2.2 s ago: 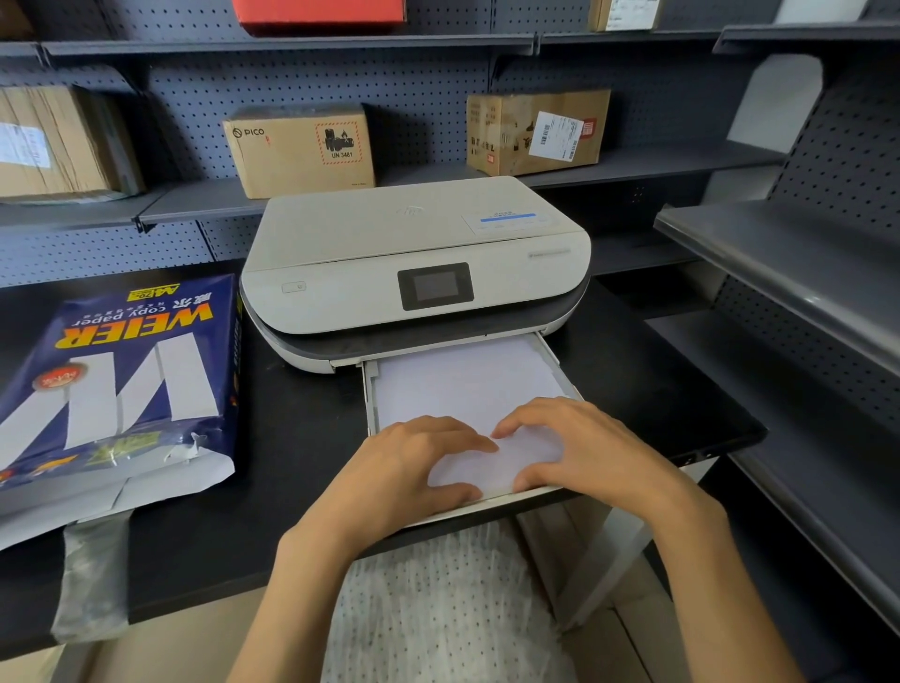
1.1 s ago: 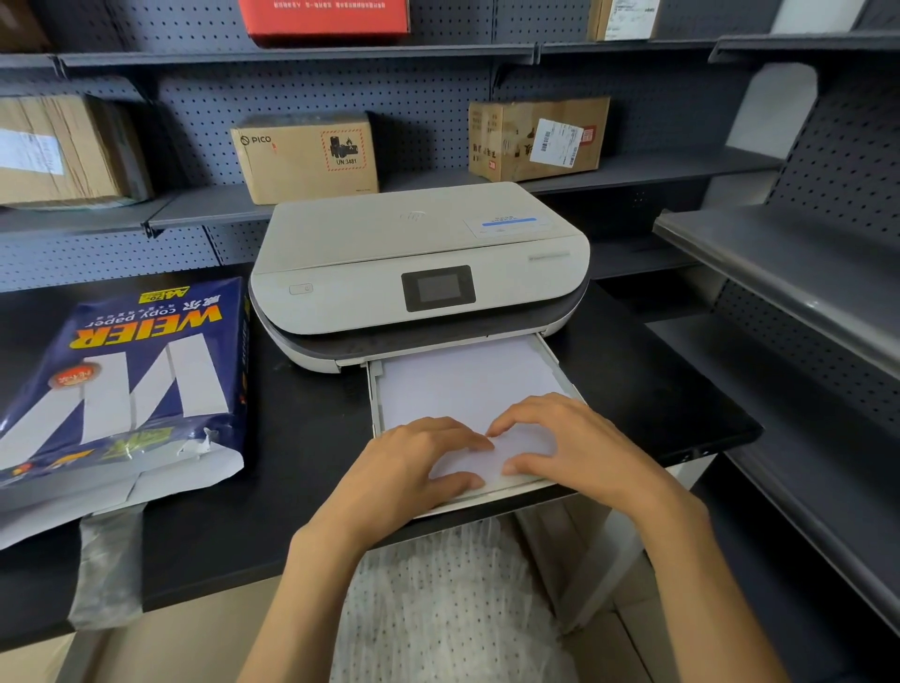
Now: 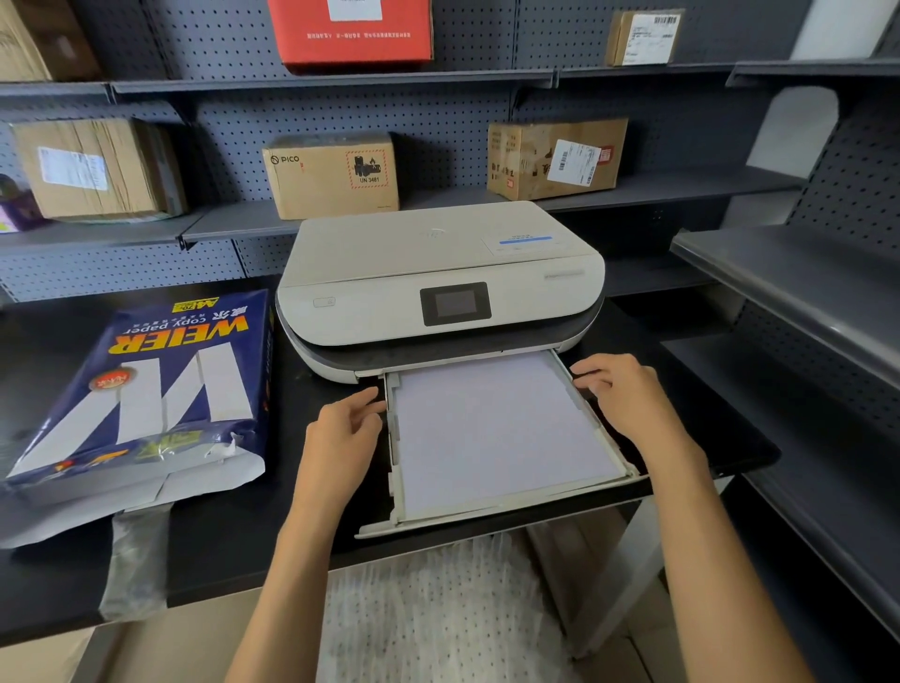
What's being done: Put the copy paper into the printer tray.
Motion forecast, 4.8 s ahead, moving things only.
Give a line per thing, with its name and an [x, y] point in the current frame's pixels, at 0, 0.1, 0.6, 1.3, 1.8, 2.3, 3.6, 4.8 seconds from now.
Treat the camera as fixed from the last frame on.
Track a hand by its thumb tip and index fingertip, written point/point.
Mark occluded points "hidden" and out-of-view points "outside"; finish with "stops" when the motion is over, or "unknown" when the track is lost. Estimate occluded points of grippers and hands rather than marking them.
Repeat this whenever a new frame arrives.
left hand: [367, 416]/[375, 383] [363, 412]/[374, 382] [357, 411]/[371, 390] [358, 410]/[380, 392] [361, 409]/[382, 392] [359, 410]/[380, 393] [378, 403]/[390, 366] [467, 543]/[469, 497]
right hand: [602, 380]/[575, 368] [599, 372]/[575, 368] [591, 363]/[575, 365] [586, 367]/[571, 369] [587, 369]/[573, 381] [586, 369]/[572, 378] [579, 373]/[558, 351] [535, 527]/[505, 469]

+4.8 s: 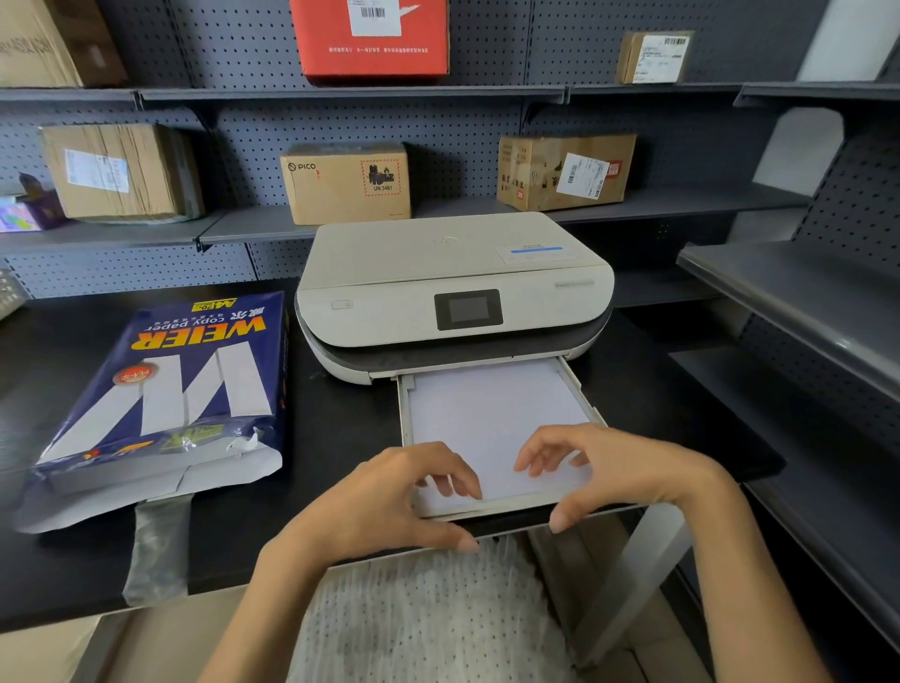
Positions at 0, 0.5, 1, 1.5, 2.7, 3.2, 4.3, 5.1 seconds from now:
white printer paper tray: [503, 439] [498, 433] [494, 421] [487, 404] [469, 379] [466, 376] [461, 369] [461, 365]
stack of white copy paper: [499, 431] [494, 425] [490, 413] [484, 398] [467, 379] [465, 378] hidden hidden
left hand: [481, 539]/[482, 495] [464, 503]/[473, 493] [450, 479]/[466, 472] [447, 449]/[478, 422] [422, 401]/[439, 386] [419, 397]/[428, 384] [424, 375]/[428, 366] [430, 374]/[431, 356]
right hand: [546, 526]/[517, 470] [537, 497]/[517, 476] [527, 473]/[509, 458] [518, 443]/[499, 414] [496, 387]/[493, 378] [496, 384]/[495, 380] [486, 381]/[480, 349] [482, 375]/[483, 351]

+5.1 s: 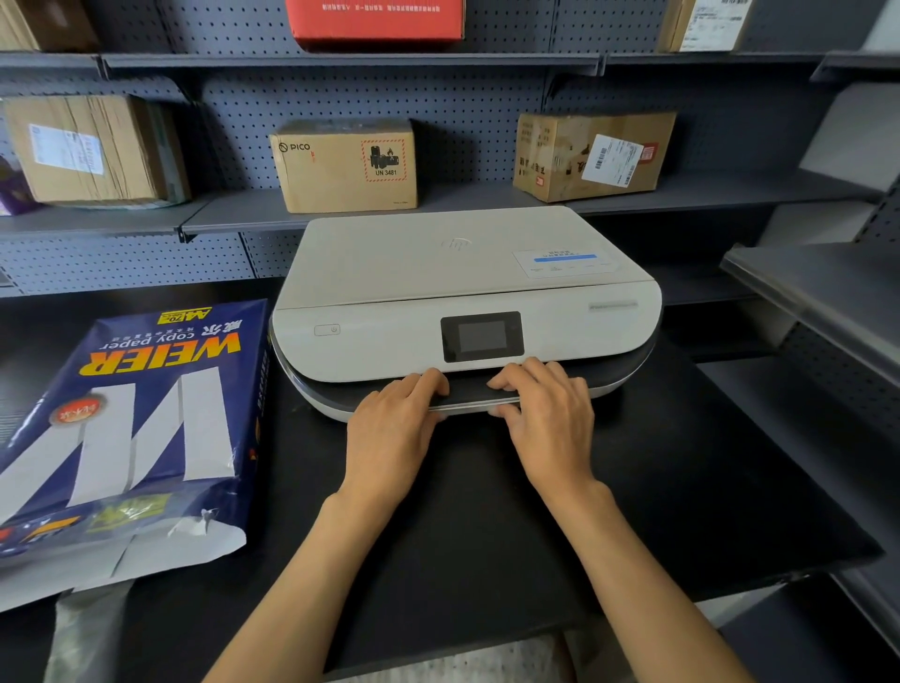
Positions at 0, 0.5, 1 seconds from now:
white printer paper tray: [472, 407] [472, 408] [453, 428]
left hand: [434, 414]/[435, 395] [435, 410]/[440, 389] [398, 239]/[409, 244]
right hand: [496, 414]/[499, 387] [500, 413]/[497, 389] [407, 102]/[378, 106]

